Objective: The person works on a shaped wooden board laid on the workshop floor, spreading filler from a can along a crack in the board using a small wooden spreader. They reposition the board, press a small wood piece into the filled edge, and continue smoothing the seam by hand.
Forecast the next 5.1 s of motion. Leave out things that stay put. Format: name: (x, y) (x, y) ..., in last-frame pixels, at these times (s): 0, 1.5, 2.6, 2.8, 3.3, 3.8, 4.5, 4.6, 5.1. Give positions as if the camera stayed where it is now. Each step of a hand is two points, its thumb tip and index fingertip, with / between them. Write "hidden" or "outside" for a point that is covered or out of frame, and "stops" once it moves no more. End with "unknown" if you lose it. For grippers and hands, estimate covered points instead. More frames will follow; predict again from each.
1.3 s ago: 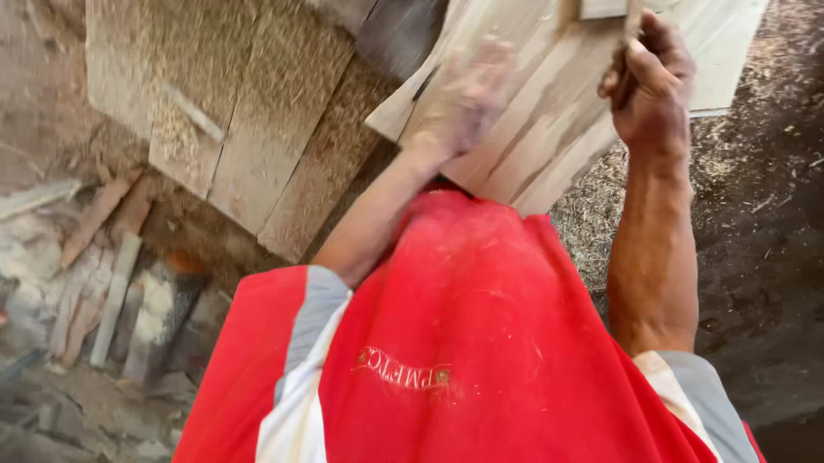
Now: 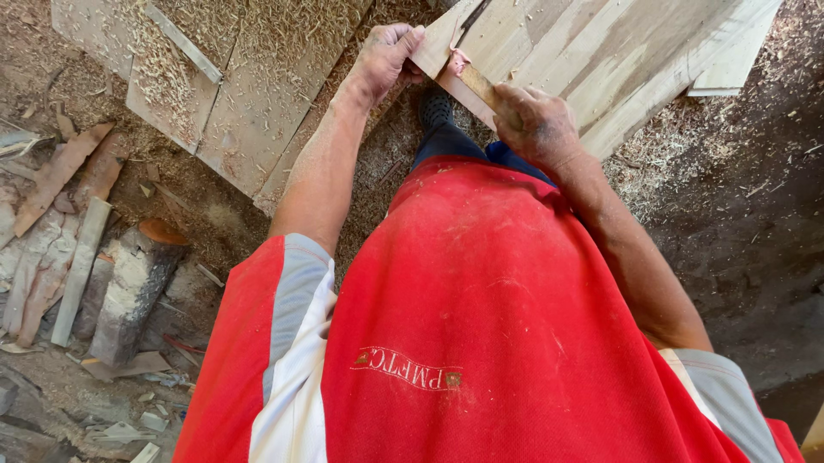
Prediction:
small wooden spreader: (478, 82) (478, 74) (510, 59) (497, 68) (499, 76) (492, 66) (529, 90) (537, 76) (525, 57)
shaped wooden board with crack: (592, 54) (596, 73) (602, 78) (587, 71) (596, 71) (595, 69) (613, 61) (614, 63) (620, 54)
left hand: (427, 23)/(428, 49) (428, 25)/(433, 51) (438, 20)/(443, 47) (440, 21)/(441, 47) (442, 19)/(445, 46) (445, 18)/(447, 42) (470, 39)/(454, 34) (469, 40)/(452, 36) (458, 22)/(451, 35)
right hand: (498, 117)/(497, 90) (484, 108)/(490, 84) (518, 99)/(524, 63) (506, 110)/(510, 77) (509, 110)/(512, 90) (493, 98)/(499, 77) (536, 120)/(539, 92) (540, 106)/(545, 77) (530, 86)/(537, 53)

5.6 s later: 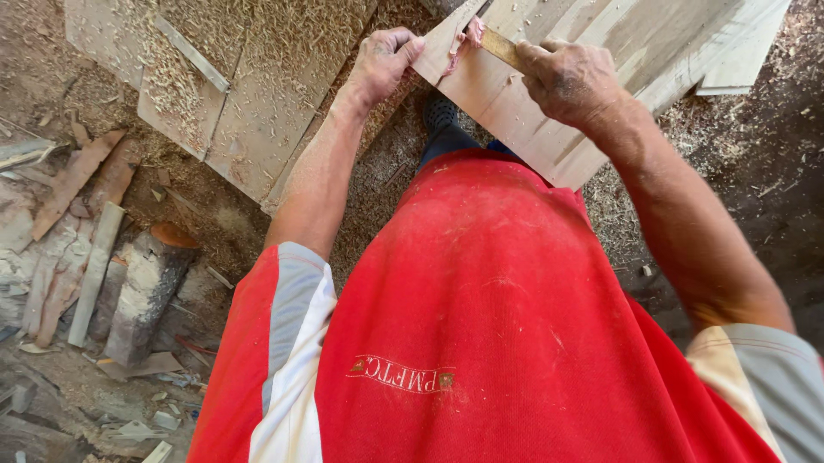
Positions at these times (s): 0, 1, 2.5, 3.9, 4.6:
small wooden spreader: (505, 50) (519, 0) (482, 42) outside outside
shaped wooden board with crack: (592, 58) (576, 59) (598, 28) outside (557, 16)
left hand: (431, 34)/(426, 54) (419, 37)/(411, 52) (423, 16)/(415, 40) (378, 20)/(373, 31) (383, 31)/(377, 40)
right hand: (526, 70)/(521, 48) outside (477, 56)/(485, 45) outside outside

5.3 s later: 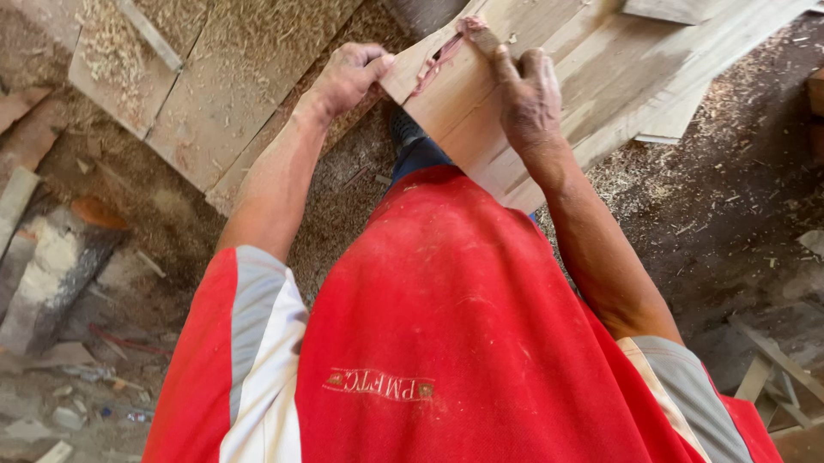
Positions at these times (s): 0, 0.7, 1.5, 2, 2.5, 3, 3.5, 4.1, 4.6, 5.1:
small wooden spreader: (489, 45) (503, 32) (500, 42) (484, 45) (485, 55) (491, 51) (490, 50) (481, 56) (487, 62) (470, 82)
left hand: (398, 56)/(394, 73) (405, 42)/(397, 63) (412, 45)/(408, 63) (414, 43)/(405, 66) (413, 42)/(404, 62) (413, 44)/(399, 64) (413, 47)/(402, 70) (410, 50)/(401, 69) (419, 54)/(410, 59) (429, 55)/(419, 58)
right hand: (506, 69)/(499, 44) (517, 64)/(516, 29) (511, 65)/(503, 45) (498, 90)/(493, 49) (494, 82)/(490, 51) (500, 67)/(499, 39) (504, 77)/(499, 48) (492, 93)/(489, 62) (498, 90)/(497, 63) (492, 112)/(485, 83)

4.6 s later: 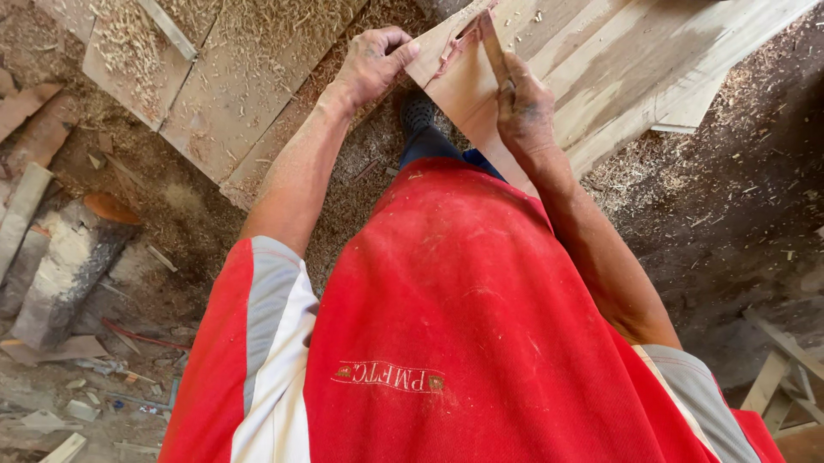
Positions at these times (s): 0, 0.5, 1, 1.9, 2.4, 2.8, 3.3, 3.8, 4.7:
small wooden spreader: (496, 51) (478, 72) (480, 60) (490, 54) (482, 63) (507, 60) (491, 45) (458, 84) (489, 66)
shaped wooden board with crack: (599, 67) (601, 67) (603, 70) (639, 32) (607, 62) (607, 63) (608, 63) (601, 62) (609, 62)
left hand: (426, 44)/(416, 50) (436, 45)/(426, 48) (433, 33)/(423, 52) (425, 38)/(420, 45) (424, 34)/(421, 49) (428, 38)/(425, 42) (427, 45)/(421, 26) (429, 45)/(427, 25) (425, 48)/(424, 50)
right hand: (506, 81)/(506, 52) (500, 103)/(494, 73) (490, 107)/(482, 65) (507, 99)/(501, 57) (493, 91)/(490, 74) (511, 90)/(515, 58) (510, 81)/(501, 58) (483, 113)/(472, 94) (516, 94)/(500, 74)

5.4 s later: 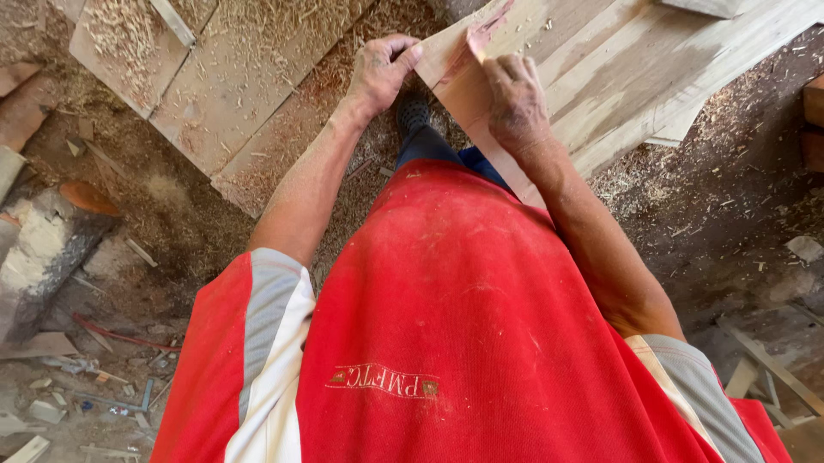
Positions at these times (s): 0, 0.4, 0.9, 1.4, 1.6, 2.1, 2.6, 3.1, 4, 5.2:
small wooden spreader: (482, 57) (459, 81) (508, 37) (515, 38) (492, 50) (476, 64) (507, 36) (481, 60) (491, 49) (466, 71)
left hand: (424, 47)/(423, 47) (424, 47)/(424, 50) (425, 46)/(425, 48) (422, 40)/(421, 46) (420, 42)/(419, 46) (418, 45)/(419, 44) (423, 43)/(423, 44) (423, 40)/(423, 41) (424, 36)/(423, 39) (429, 17)/(419, 33)
right hand: (506, 89)/(486, 61) (481, 115)/(467, 88) (525, 70)/(511, 44) (531, 67)/(520, 46) (508, 79)/(494, 57) (504, 86)/(486, 62) (520, 74)/(504, 53) (512, 70)/(489, 60) (517, 74)/(496, 56) (485, 102)/(472, 76)

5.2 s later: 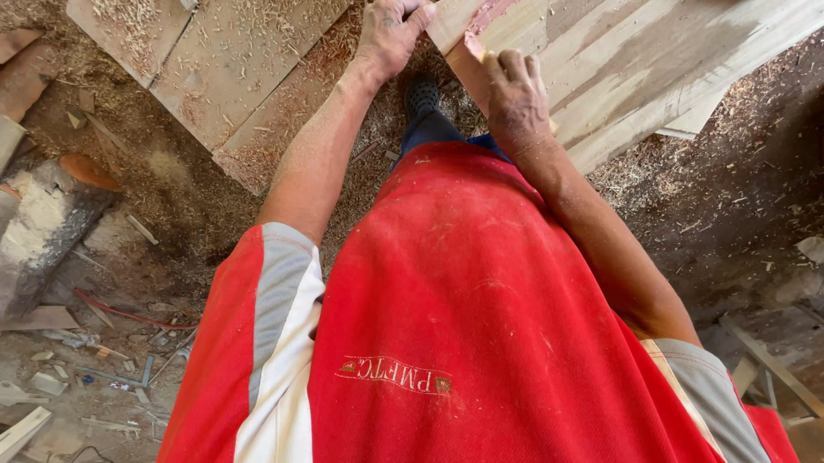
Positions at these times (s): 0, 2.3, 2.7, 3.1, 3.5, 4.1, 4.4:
small wooden spreader: (482, 55) (469, 80) (511, 53) (486, 71) (537, 44) (534, 29) (525, 32)
shaped wooden board with crack: (615, 58) (633, 54) (635, 55) (635, 53) (638, 54) (634, 52) (631, 55)
left hand: outside/(434, 13) outside outside outside outside outside (472, 4)/(462, 3)
right hand: (500, 89)/(488, 61) (481, 88)/(478, 83) (519, 69)/(517, 59) (487, 82)/(488, 80) (538, 64)/(541, 51) (541, 49)/(543, 31) (531, 50)/(532, 39)

